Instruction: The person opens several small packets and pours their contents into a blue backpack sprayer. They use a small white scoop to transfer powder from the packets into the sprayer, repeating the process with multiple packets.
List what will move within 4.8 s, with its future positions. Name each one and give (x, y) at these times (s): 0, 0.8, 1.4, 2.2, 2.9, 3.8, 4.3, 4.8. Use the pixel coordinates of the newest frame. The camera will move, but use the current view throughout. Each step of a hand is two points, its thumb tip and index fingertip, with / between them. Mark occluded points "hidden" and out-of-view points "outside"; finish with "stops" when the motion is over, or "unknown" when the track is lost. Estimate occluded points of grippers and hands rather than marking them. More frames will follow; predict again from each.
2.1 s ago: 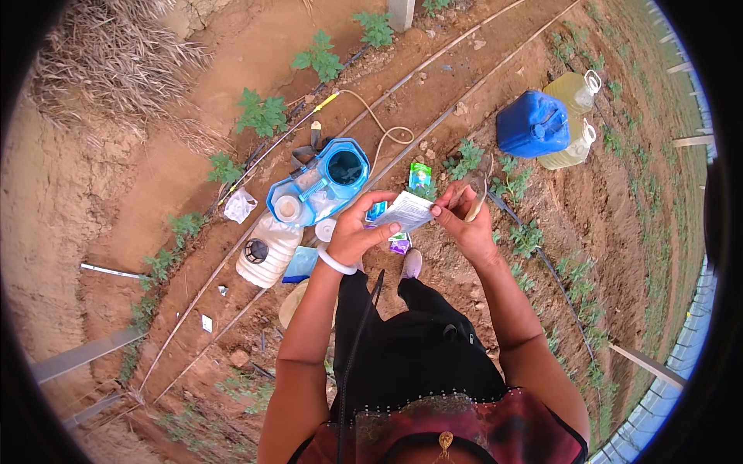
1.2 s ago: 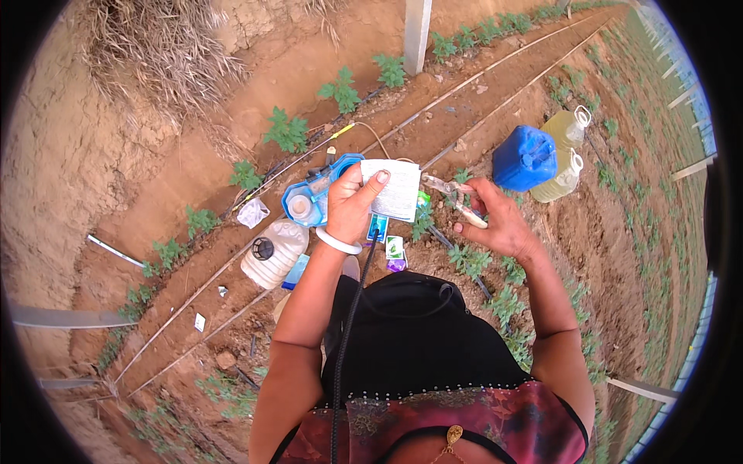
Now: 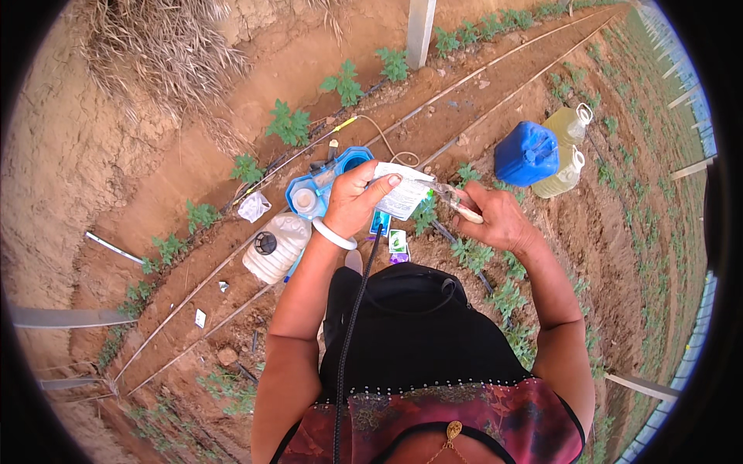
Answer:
blue and white foil packet: (402, 191) (408, 206) (405, 209) (408, 187) (391, 201) (414, 194) (419, 194) (422, 188)
metal scissors with pale handles: (450, 198) (447, 210) (451, 169) (424, 163) (559, 123) (451, 196) (448, 211) (450, 212)
left hand: (397, 182)/(400, 176) (406, 192)/(407, 193) (415, 193)/(421, 191) (408, 197)/(403, 193) (382, 196)/(387, 188) (402, 196)/(409, 182) (400, 200)/(409, 178) (396, 191)/(417, 176)
right hand: (460, 224)/(472, 202) (454, 234)/(465, 215) (435, 196)/(445, 189) (413, 196)/(414, 186) (525, 143)/(529, 141) (435, 203)/(443, 190) (445, 204)/(444, 195) (445, 196)/(445, 189)

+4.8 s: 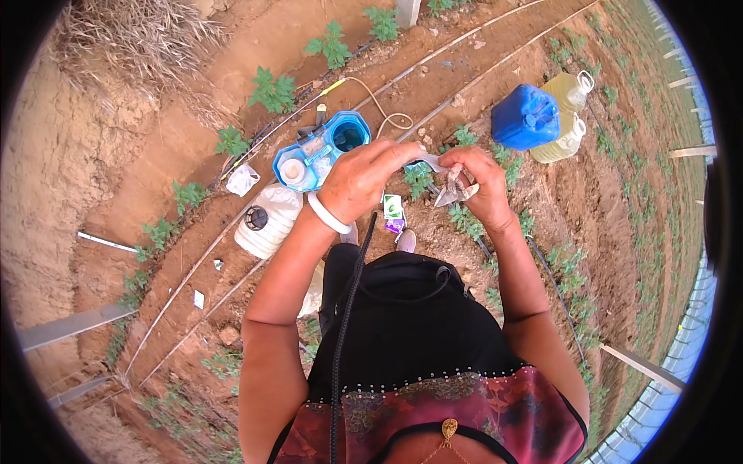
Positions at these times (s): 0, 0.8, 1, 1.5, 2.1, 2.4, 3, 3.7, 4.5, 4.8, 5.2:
blue and white foil packet: (423, 161) (425, 155) (416, 156) (393, 156) (372, 158) (363, 159) (355, 164) (338, 160) (341, 156) hidden hidden
metal scissors with pale handles: (454, 188) (465, 166) (458, 166) (431, 163) (390, 184) (393, 163) (374, 134) (380, 140) (410, 210) (416, 230) (416, 254)
left hand: (394, 165)/(418, 149) (385, 159)/(410, 150) (378, 159)/(399, 149) (354, 160)/(372, 153) (365, 168)/(363, 154) (357, 173)/(356, 166) (345, 171)/(344, 164) (336, 157)/(333, 155) (339, 148)/(335, 149) (349, 145)/(347, 149) (349, 150)/(346, 152)
right hand: (449, 170)/(449, 162) (444, 168)/(449, 151) (436, 166)/(441, 152) (414, 169)/(416, 153) (396, 168)/(396, 159) (378, 173)/(386, 164) (365, 158)/(368, 154) (359, 157)/(362, 155) (397, 224)/(397, 224) (403, 246)/(404, 245) (405, 267)/(404, 267)

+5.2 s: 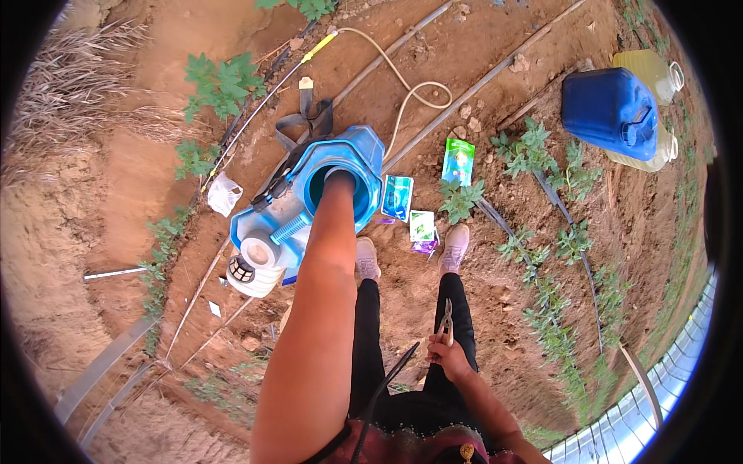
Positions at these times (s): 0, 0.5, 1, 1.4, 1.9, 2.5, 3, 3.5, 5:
blue and white foil packet: hidden hidden hidden (359, 176) (357, 185) (346, 211) (346, 200) (343, 200) (384, 207)
metal scissors with pale handles: (447, 324) (445, 316) (443, 319) (445, 320) (443, 317) (437, 320) (437, 324) (437, 327) (471, 313)
left hand: (353, 160)/(351, 158) (356, 156)/(355, 154) (348, 176)/(349, 173) (356, 181)/(354, 172) (346, 195)/(344, 189) (334, 204)/(328, 201) (340, 189)/(335, 190) (337, 185)/(333, 186) (439, 174)/(434, 172)
right hand: (431, 345)/(431, 340) (429, 339)/(430, 332) (424, 343)/(427, 335) (428, 343)/(431, 335) (426, 342)/(430, 332) (420, 345)/(425, 336) (419, 348)/(423, 338) (417, 349)/(422, 339) (458, 333)/(453, 327)

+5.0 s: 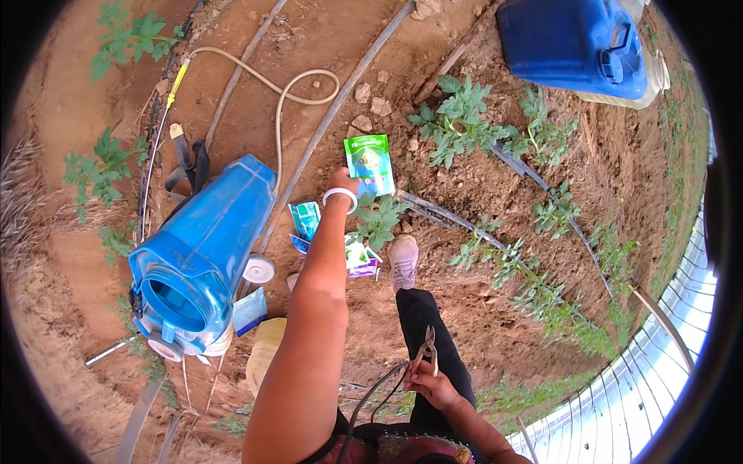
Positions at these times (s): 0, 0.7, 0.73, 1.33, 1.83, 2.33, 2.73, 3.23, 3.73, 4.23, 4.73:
metal scissors with pale handles: (427, 351) (435, 356) (434, 359) (179, 362) (160, 339) (158, 349) stops
green, blue and pink pouch: (369, 166) (338, 201) (334, 214) (266, 378) (256, 396) (204, 447) outside outside (223, 443) (193, 430) (178, 431)
small white bottle: hidden hidden hidden hidden hidden hidden outside outside outside (138, 348) (157, 318)
left hand: (360, 179)/(354, 178) (333, 196)/(327, 198) (336, 209)/(329, 211) (296, 348)/(295, 345) (280, 368)/(280, 368) (237, 393)/(242, 393) (246, 425)/(250, 424) (258, 439)/(222, 419) (261, 422)/(231, 399) (236, 414)/(210, 394) (214, 414)/(185, 396)
right hand: (414, 377)/(409, 369) (412, 379)/(415, 344) (410, 381)/(417, 341) (212, 366)/(173, 328) (186, 342)/(166, 316) (252, 458)/(242, 453) (257, 463)/(243, 444) outside/(243, 463) outside (150, 341)/(145, 322) (175, 316)/(156, 292)

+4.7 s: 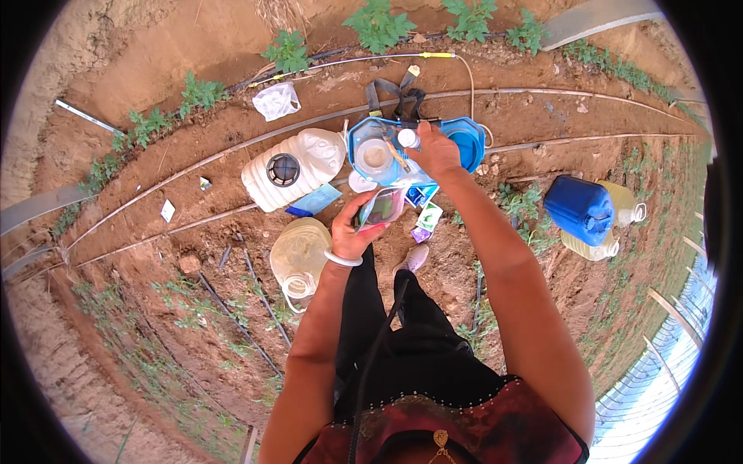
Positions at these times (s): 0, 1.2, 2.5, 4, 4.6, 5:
green, blue and pink pouch: (381, 209) (438, 230) (465, 253) (519, 242) stops
white, red and navy packet: hidden (473, 229) (529, 243) (503, 244) stops
left hand: (387, 225)/(374, 194) (434, 238)/(437, 216) (443, 246)/(450, 231) (490, 249)/(491, 236) (484, 234)/(482, 228) (490, 252)/(490, 235)
right hand: (408, 150)/(423, 131) (492, 223)/(488, 216) (537, 239)/(535, 231) (513, 237)/(508, 241) (508, 234)/(506, 235) (507, 235)/(505, 236)

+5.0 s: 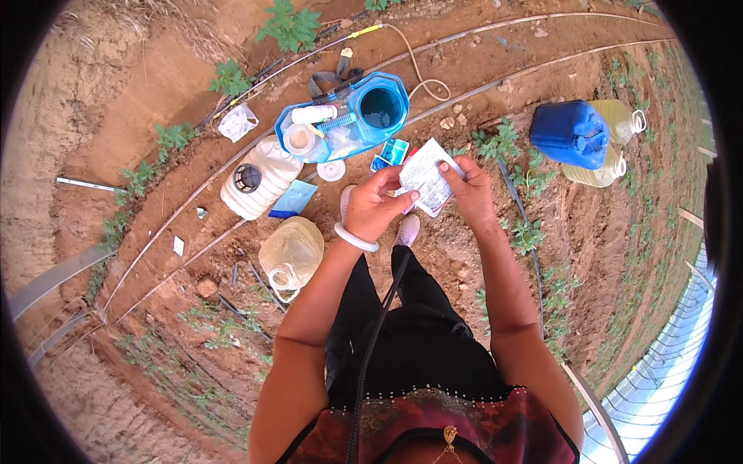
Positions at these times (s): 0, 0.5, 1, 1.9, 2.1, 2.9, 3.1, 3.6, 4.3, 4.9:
white, red and navy packet: (428, 177) (420, 175) (422, 178) (426, 181) (425, 182) (434, 176) (431, 176) (431, 167) (413, 172) (397, 161)
left hand: (411, 189)/(410, 172) (406, 187)/(408, 173) (409, 193)/(409, 179) (416, 194)/(417, 180) (417, 195)/(417, 180) (427, 197)/(425, 186) (421, 190)/(418, 182) (422, 179)/(424, 170) (411, 178)/(412, 163) (390, 162)/(390, 157)
right hand: (440, 168)/(440, 171) (417, 183)/(420, 184) (417, 189)/(420, 187) (419, 195)/(422, 190) (419, 195)/(422, 191) (428, 200)/(434, 200) (437, 198)/(446, 197) (444, 198)/(437, 184) (437, 197)/(436, 192) (413, 172)/(412, 158)

